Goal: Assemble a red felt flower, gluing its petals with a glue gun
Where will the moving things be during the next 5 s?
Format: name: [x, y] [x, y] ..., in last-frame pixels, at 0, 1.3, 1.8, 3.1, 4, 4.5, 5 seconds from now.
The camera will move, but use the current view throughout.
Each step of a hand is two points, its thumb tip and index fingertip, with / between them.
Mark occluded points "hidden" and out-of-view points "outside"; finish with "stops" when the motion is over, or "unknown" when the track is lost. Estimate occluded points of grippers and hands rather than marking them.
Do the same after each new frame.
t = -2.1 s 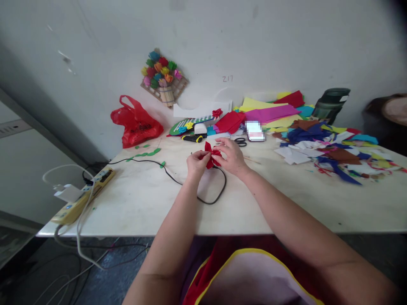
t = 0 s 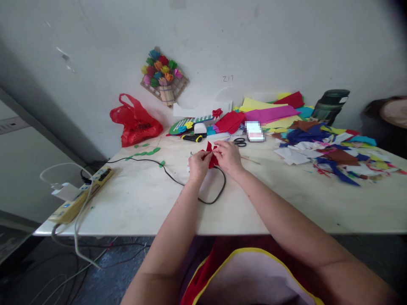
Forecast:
left hand: [211, 153]/[212, 154] [207, 148]/[205, 151] [204, 147]/[202, 151] [206, 149]/[206, 150] [212, 151]/[210, 151] [208, 153]/[208, 149] [213, 156]/[210, 157]
right hand: [215, 151]/[211, 154] [228, 140]/[229, 141] [232, 138]/[234, 147] [214, 151]/[215, 149] [217, 151]/[218, 149] [215, 156]/[215, 152] [216, 158]/[214, 155]

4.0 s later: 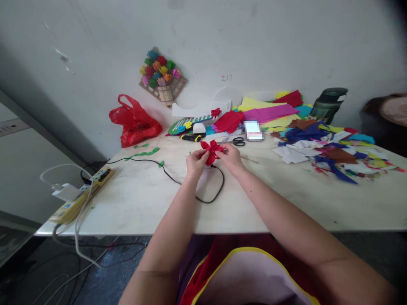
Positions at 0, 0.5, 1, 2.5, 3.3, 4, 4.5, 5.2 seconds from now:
red felt flower: [212, 152] [209, 159] [211, 163] [205, 157] [204, 157] [206, 157] [207, 158] [209, 164]
thin wooden stick: [248, 158] [248, 158] [248, 158] [232, 150] [211, 151] [211, 154] [209, 155] [210, 158]
left hand: [210, 151]/[208, 150] [206, 152]/[206, 149] [212, 156]/[208, 157] [203, 151]/[199, 154] [201, 151]/[198, 154] [201, 151]/[199, 155] [203, 153]/[197, 148] [208, 158]/[207, 158]
right hand: [215, 151]/[216, 148] [214, 155]/[213, 152] [214, 158]/[213, 154] [235, 153]/[235, 153] [214, 150]/[210, 150] [215, 152]/[211, 148] [215, 153]/[211, 147] [215, 156]/[209, 151]

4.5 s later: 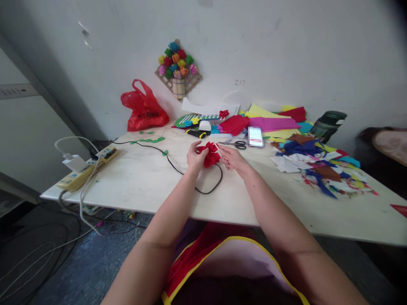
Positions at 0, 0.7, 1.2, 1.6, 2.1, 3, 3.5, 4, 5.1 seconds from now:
red felt flower: [211, 154] [212, 159] [211, 164] [211, 165] [211, 166] [211, 166] [212, 166] [212, 166] [215, 166]
left hand: [208, 149]/[203, 143] [212, 154]/[211, 154] [214, 155]/[212, 157] [214, 156]/[213, 158] [213, 156]/[213, 159] [212, 153]/[207, 159] [212, 153]/[205, 159] unknown
right hand: [219, 150]/[216, 145] [219, 153]/[214, 148] [218, 155]/[212, 150] [217, 156]/[210, 152] [217, 156]/[210, 152] [220, 158]/[209, 152] [220, 158]/[209, 152] [219, 157]/[210, 150] [216, 154]/[213, 156]

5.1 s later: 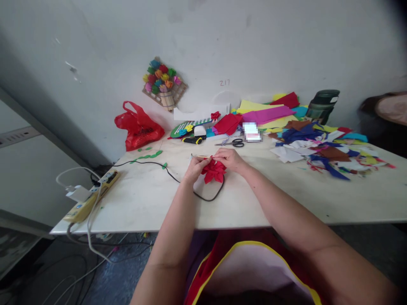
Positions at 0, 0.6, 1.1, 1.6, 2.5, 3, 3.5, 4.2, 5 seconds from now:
left hand: [213, 158]/[208, 167] [213, 159]/[210, 166] [211, 157]/[208, 166] [214, 157]/[207, 167] [213, 157]/[207, 166] [211, 154]/[207, 159] [209, 154]/[208, 158] [212, 159]/[209, 161] [215, 162]/[213, 163]

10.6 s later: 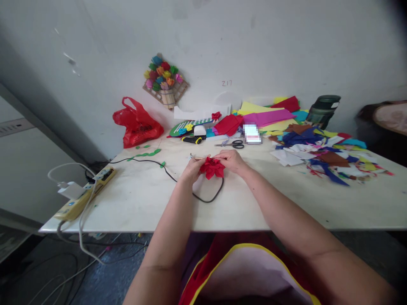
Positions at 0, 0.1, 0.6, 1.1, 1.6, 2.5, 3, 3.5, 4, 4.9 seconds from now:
red felt flower: [212, 168] [212, 168] [213, 168] [214, 168] [211, 167] [211, 167] [211, 166] [211, 165] [210, 164] [203, 159]
thin wooden stick: [210, 158] [210, 158] [210, 158] [206, 159] [202, 159] [202, 160] [201, 158] [201, 158] [202, 156] [224, 156]
left hand: [211, 158]/[207, 164] [212, 158]/[208, 164] [212, 161]/[209, 162] [212, 161]/[211, 161] [211, 161]/[209, 160] [211, 162]/[209, 160] [210, 161]/[207, 159] [210, 159]/[207, 159] [209, 157]/[206, 157] [200, 152]/[197, 155]
right hand: [217, 159]/[211, 160] [217, 159]/[211, 160] [219, 160]/[212, 161] [218, 160]/[220, 166] [218, 160]/[224, 165] [219, 161]/[210, 161] [221, 161]/[210, 161] [220, 160]/[212, 162] [219, 159]/[210, 158] [226, 156]/[227, 159]

